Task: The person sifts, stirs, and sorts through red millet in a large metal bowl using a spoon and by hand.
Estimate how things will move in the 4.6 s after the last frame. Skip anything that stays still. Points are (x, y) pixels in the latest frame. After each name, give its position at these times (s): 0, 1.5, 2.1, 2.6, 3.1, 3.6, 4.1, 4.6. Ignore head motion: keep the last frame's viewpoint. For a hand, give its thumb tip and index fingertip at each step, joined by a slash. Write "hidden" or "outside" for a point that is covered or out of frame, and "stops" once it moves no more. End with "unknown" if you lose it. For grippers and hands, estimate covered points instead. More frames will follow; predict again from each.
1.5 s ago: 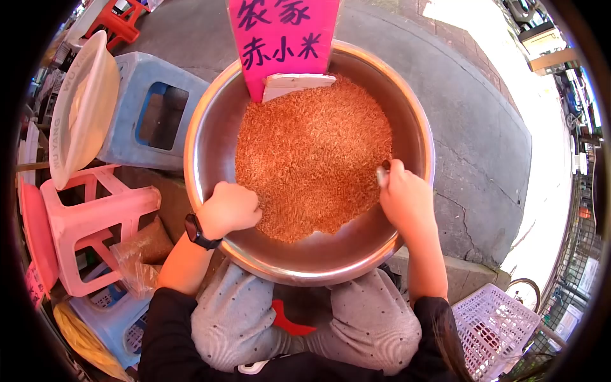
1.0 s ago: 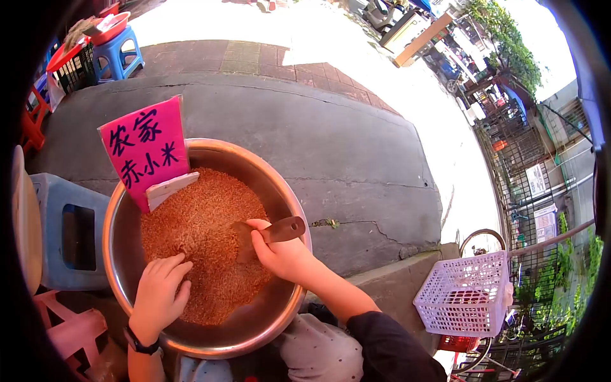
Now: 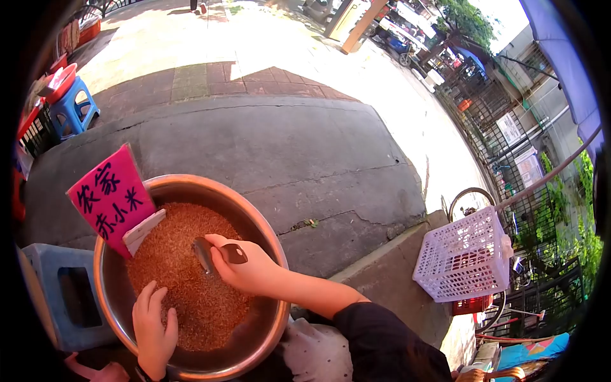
metal serving spoon: (218, 253) (202, 255) (231, 230) (230, 239) (231, 237) (221, 261) (212, 294) (224, 248)
left hand: (169, 313)/(161, 293) (184, 324)/(179, 333) (145, 291)/(139, 278) (167, 311)/(167, 311) (161, 307)/(161, 312) (189, 334)/(185, 345) (193, 332)/(187, 338) (184, 318)/(184, 322)
right hand: (216, 253)/(208, 240) (224, 262)/(228, 260) (214, 226)/(212, 222) (216, 246)/(218, 244) (216, 235)/(213, 230) (215, 272)/(220, 272) (202, 309)/(216, 313) (207, 253)/(225, 263)

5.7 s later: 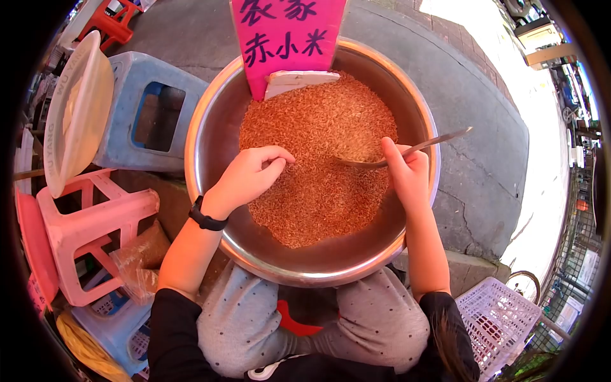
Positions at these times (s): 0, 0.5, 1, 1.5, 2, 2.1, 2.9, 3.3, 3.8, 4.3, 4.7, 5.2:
metal serving spoon: (401, 154) (339, 195) (362, 197) (396, 152) (377, 153) (374, 151) (368, 138) (412, 148) (413, 136) (387, 139) (383, 134) (375, 143)
left hand: (283, 163)/(289, 163) (283, 232)/(270, 232) (292, 180)/(308, 162) (256, 145)/(252, 144) (323, 233)/(318, 234) (325, 232)/(320, 232) (316, 214)/(313, 211) (267, 124)/(255, 112) (262, 124)/(255, 103) (261, 125)/(272, 121) (265, 131)/(257, 112) (265, 128)/(257, 111)
right hand: (381, 141)/(386, 170) (333, 219)/(354, 227) (336, 201)/(339, 205) (387, 140)/(388, 127) (369, 147)/(368, 124) (366, 148)/(365, 124) (369, 153)/(362, 135) (425, 130)/(411, 126) (434, 131)/(422, 120) (390, 143)/(383, 125) (388, 138)/(383, 121) (373, 148)/(370, 125)

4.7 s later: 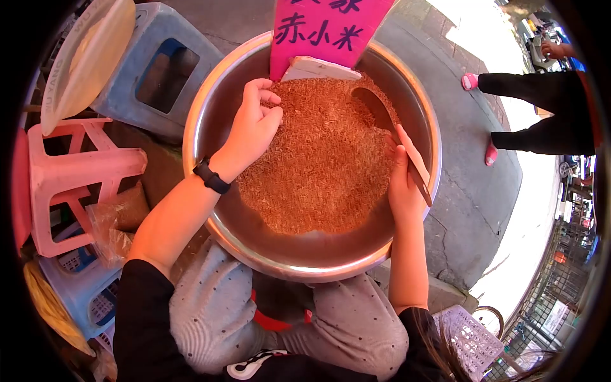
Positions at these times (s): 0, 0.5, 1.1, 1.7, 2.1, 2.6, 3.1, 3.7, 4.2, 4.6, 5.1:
metal serving spoon: (395, 141) (385, 148) (404, 143) (416, 148) (400, 159) (414, 157) (372, 177) (422, 158) (392, 172) (357, 193) (399, 175)
left hand: (277, 111)/(273, 90) (278, 108)/(273, 90) (277, 118)/(269, 106) (280, 115)/(273, 110) (302, 124)/(311, 134) (272, 134)/(259, 130) (279, 176)/(265, 182) (275, 110)/(274, 96) (276, 164)/(259, 165) (287, 202)/(261, 205) (292, 131)/(304, 123)
right hand: (399, 146)/(398, 129) (382, 153)/(385, 130) (401, 147)/(403, 131) (430, 148)/(418, 144) (421, 146)/(400, 149) (423, 150)/(417, 149) (366, 162)/(369, 178) (445, 159)/(429, 155) (386, 154)/(383, 167) (341, 194)/(349, 207) (412, 155)/(398, 168)

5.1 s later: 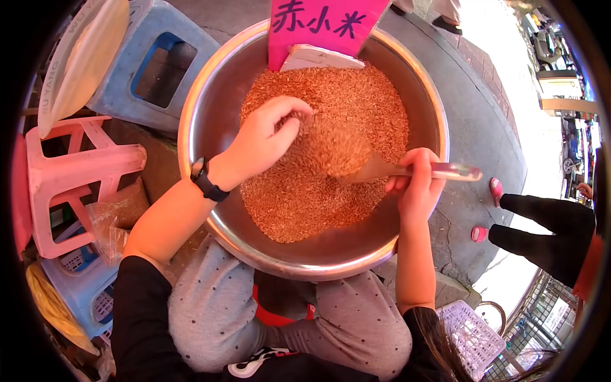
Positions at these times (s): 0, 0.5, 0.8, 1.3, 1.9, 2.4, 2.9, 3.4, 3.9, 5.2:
metal serving spoon: (406, 170) (419, 152) (416, 153) (419, 144) (411, 136) (407, 137) (397, 139) (392, 142) (383, 136) (420, 136)
left hand: (292, 123)/(305, 114) (259, 139)/(257, 132) (266, 155)/(255, 156) (280, 109)/(284, 94) (291, 111)/(298, 85) (294, 121)/(301, 97) (293, 127)/(299, 100) (298, 134)/(305, 104) (297, 126)/(300, 84) (295, 131)/(298, 90)
right hand: (419, 148)/(405, 162) (428, 141)/(421, 137) (420, 142)/(413, 141) (434, 144)/(419, 140) (433, 143)/(413, 131) (429, 137)/(410, 130) (415, 134)/(397, 130) (403, 135)/(384, 131) (406, 133)/(384, 125) (439, 139)/(423, 129)

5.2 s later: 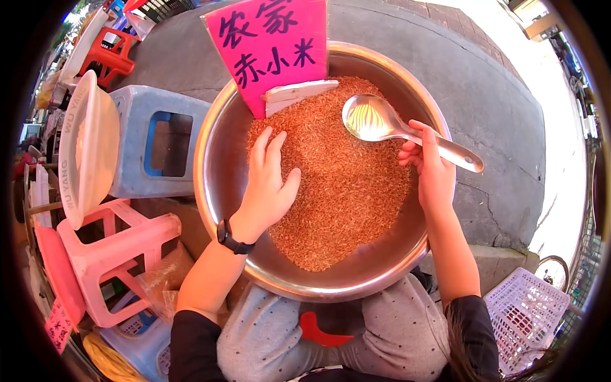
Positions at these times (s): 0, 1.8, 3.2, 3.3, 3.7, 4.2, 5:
metal serving spoon: (409, 132) (377, 147) (406, 128) (406, 131) (412, 132) (391, 145) (385, 215)
right hand: (427, 128)/(410, 123) (390, 137)/(374, 138) (417, 127)/(403, 118) (408, 132)/(399, 119) (414, 132)/(409, 117) (392, 150)/(390, 136) (376, 207)/(385, 217)

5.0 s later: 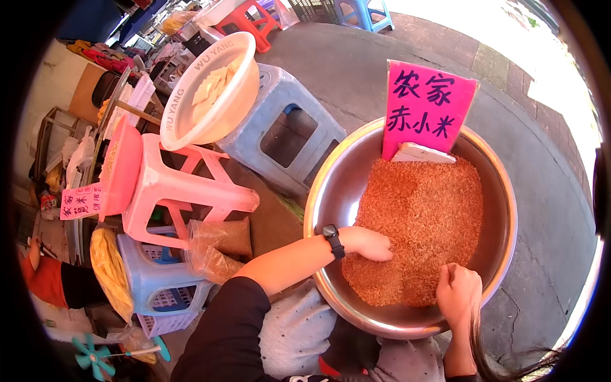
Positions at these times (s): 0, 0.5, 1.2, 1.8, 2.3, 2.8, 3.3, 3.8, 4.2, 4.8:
metal serving spoon: (447, 279) (491, 240) (484, 207) (448, 220) (453, 217) (444, 225) (417, 221) (431, 236) (478, 209) (480, 212)
left hand: (388, 256)/(377, 255) (393, 205)/(393, 178) (393, 195)/(393, 167) (382, 187)/(390, 160) (386, 177)/(390, 159) (387, 171)/(385, 153) (389, 171)/(388, 154) (377, 164)/(375, 153) (376, 186)/(379, 169) (373, 188)/(384, 172)
right hand: (445, 270)/(445, 281) (494, 240)/(495, 232) (482, 206)/(488, 197) (442, 223)/(447, 200) (446, 223)/(448, 201) (439, 227)/(444, 207) (417, 229)/(417, 208) (433, 239)/(433, 226) (482, 204)/(481, 197) (477, 212)/(481, 200)

